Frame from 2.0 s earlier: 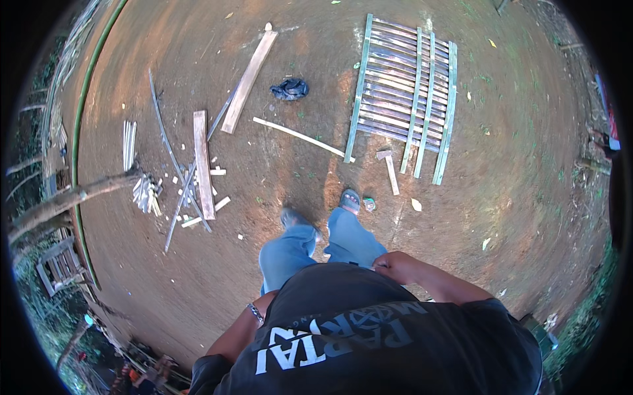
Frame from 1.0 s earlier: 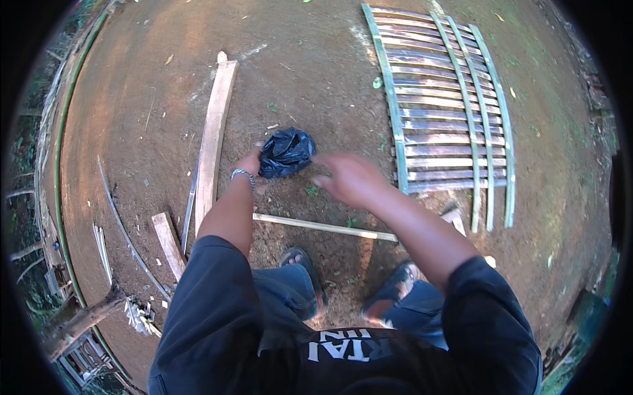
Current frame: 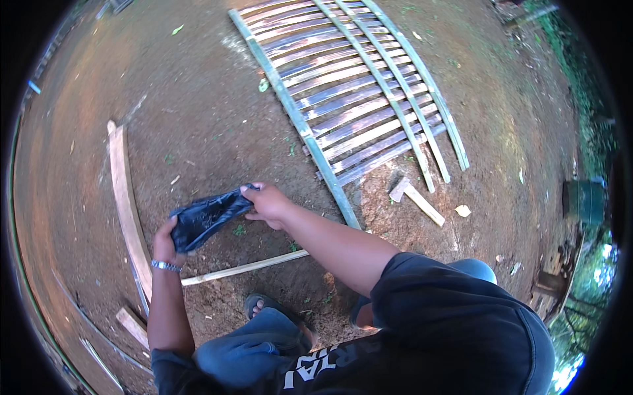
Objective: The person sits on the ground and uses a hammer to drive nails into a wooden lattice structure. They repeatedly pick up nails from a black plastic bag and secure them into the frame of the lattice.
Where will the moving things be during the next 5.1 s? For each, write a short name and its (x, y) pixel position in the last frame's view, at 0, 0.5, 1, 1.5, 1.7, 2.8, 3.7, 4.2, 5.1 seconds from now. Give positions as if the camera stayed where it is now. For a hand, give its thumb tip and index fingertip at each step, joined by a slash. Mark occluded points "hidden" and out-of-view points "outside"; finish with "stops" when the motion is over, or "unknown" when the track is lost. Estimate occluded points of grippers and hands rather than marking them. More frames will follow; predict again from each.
black plastic bag: (208, 216) (193, 216) (201, 219) (172, 198) (176, 198) (176, 196) (176, 202) stops
small metal nail: hidden hidden hidden hidden hidden hidden (292, 182) (311, 175) (310, 180)
left hand: (172, 217)/(186, 212) (207, 220)/(207, 220) (208, 227)/(199, 218) (185, 203)/(176, 194) (177, 204)/(175, 198) (172, 205)/(172, 202) (290, 183)/(290, 181) (310, 176)/(304, 174) (311, 182)/(307, 182)
right hand: (240, 190)/(240, 192) (212, 220)/(216, 205) (223, 230)/(222, 220) (185, 185)/(189, 170) (206, 217)/(210, 193) (330, 205)/(331, 181) (332, 203)/(328, 183) (327, 196)/(325, 186) (327, 194)/(343, 153)

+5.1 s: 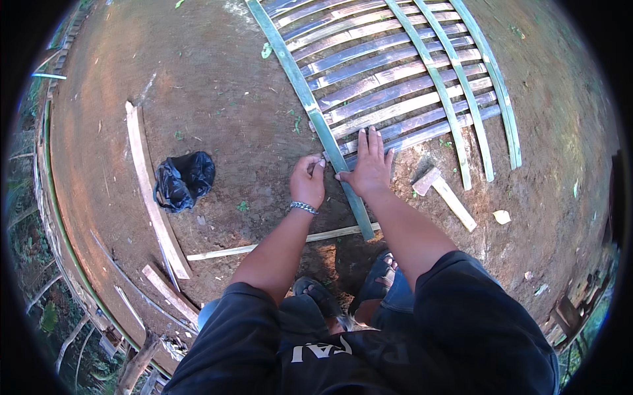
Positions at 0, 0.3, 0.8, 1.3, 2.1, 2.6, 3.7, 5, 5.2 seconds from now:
wooden-handled hatchet hammer: (444, 194) (444, 194) (444, 194) (444, 194) (444, 194) (444, 194) (444, 194) (380, 161) (374, 165)
small metal nail: (322, 159) (331, 169) (336, 155) (340, 151) stops
left hand: (322, 162)/(319, 160) (331, 171)/(327, 169) (334, 157)/(330, 155) (339, 155)/(335, 152) (341, 159)/(337, 157) stops
right hand: (340, 176)/(365, 130) (339, 175)/(366, 131) (342, 173)/(367, 130) (348, 172)/(369, 131) (361, 172)/(373, 137) (374, 171)/(372, 147) (381, 187)/(380, 162) (404, 200)/(406, 182) (399, 200)/(400, 182)

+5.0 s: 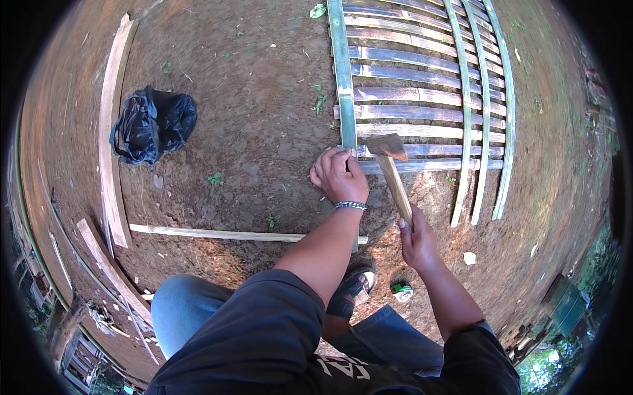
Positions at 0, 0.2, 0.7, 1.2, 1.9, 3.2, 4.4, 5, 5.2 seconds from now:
wooden-handled hatchet hammer: (392, 175) (383, 177) (381, 176) (385, 180) (383, 180) (379, 178) (389, 152) (374, 173) (380, 170)
left hand: (351, 156)/(350, 154) (351, 156)/(349, 154) (350, 158)/(349, 154) (351, 157)/(351, 153) (351, 157)/(351, 153) (352, 157)/(352, 154) (347, 219)/(354, 182) (344, 230)/(357, 182) unknown
right hand: (403, 222)/(409, 204) (397, 220)/(402, 202) (395, 218)/(401, 199) (394, 224)/(400, 207) (390, 224)/(397, 205) (392, 221)/(398, 200) (355, 205)/(393, 177) (387, 219)/(393, 198) (388, 216)/(393, 195)

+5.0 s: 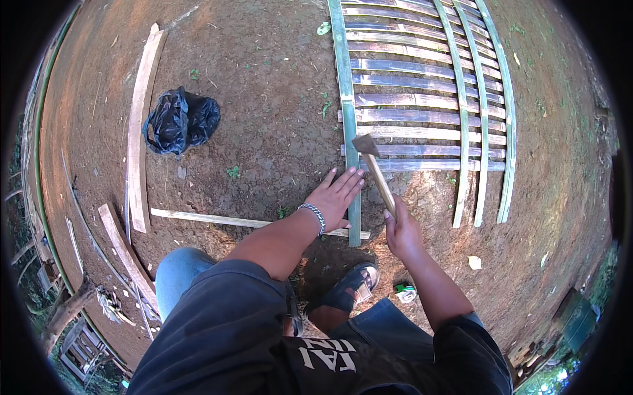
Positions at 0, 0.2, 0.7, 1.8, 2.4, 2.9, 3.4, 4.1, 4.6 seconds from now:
wooden-handled hatchet hammer: (376, 171) (381, 168) (383, 166) (395, 161) (445, 230) (425, 230) (424, 241) (425, 239) (380, 145)
right hand: (389, 215)/(394, 195) (389, 212)/(394, 192) (388, 210)/(396, 190) (396, 204)/(402, 190) (433, 259)/(443, 248) (422, 268)/(429, 256) (421, 273)/(430, 261) (417, 264)/(424, 256) (354, 188)/(379, 181)

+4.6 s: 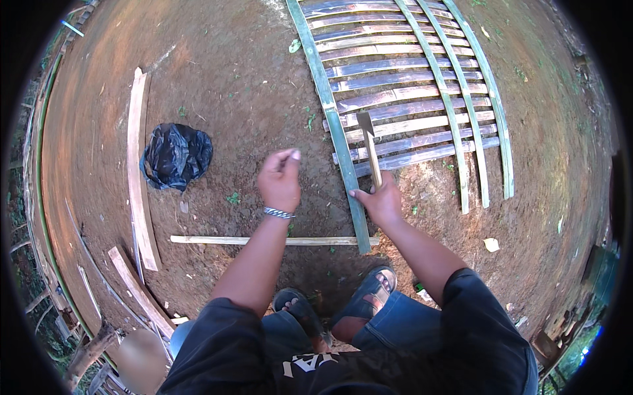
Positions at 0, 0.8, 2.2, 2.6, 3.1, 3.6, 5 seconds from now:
small metal nail: (297, 152) (334, 150) (331, 155) (342, 157) (324, 153) (340, 141) (343, 143)
left hand: (294, 155)/(293, 154) (332, 152)/(331, 149) (329, 156)/(322, 149) (338, 159)/(338, 155) (322, 156)/(318, 152) (340, 143)/(337, 141) (342, 148)/(339, 145)
right hand: (353, 195)/(377, 183) (347, 193)/(377, 185) (350, 194)/(380, 183) (351, 194)/(382, 182) (351, 193)/(382, 181) (353, 194)/(383, 180) (385, 186)/(386, 167)

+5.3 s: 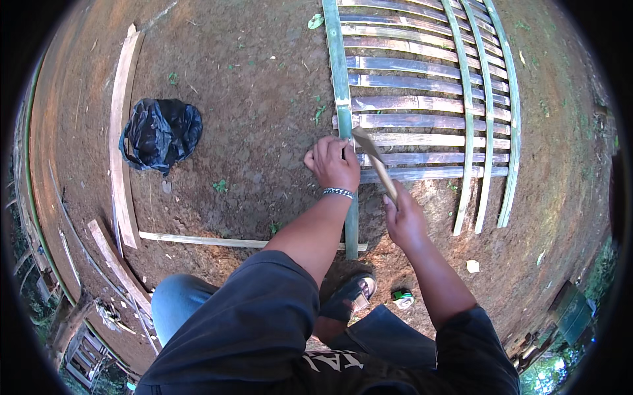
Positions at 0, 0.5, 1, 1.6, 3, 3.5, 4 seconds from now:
wooden-handled hatchet hammer: (377, 163) (399, 135) (388, 117) (383, 168) (411, 182) (375, 157) (390, 144)
left hand: (347, 147)/(345, 143) (347, 146)/(345, 143) (347, 146)/(340, 136) (347, 173)/(339, 155) stops
right hand: (387, 199)/(391, 179) (380, 179)/(398, 160) (361, 174)/(397, 140) (388, 207)/(394, 185) (389, 207)/(394, 184) (386, 202)/(391, 183) (380, 188)/(390, 176)

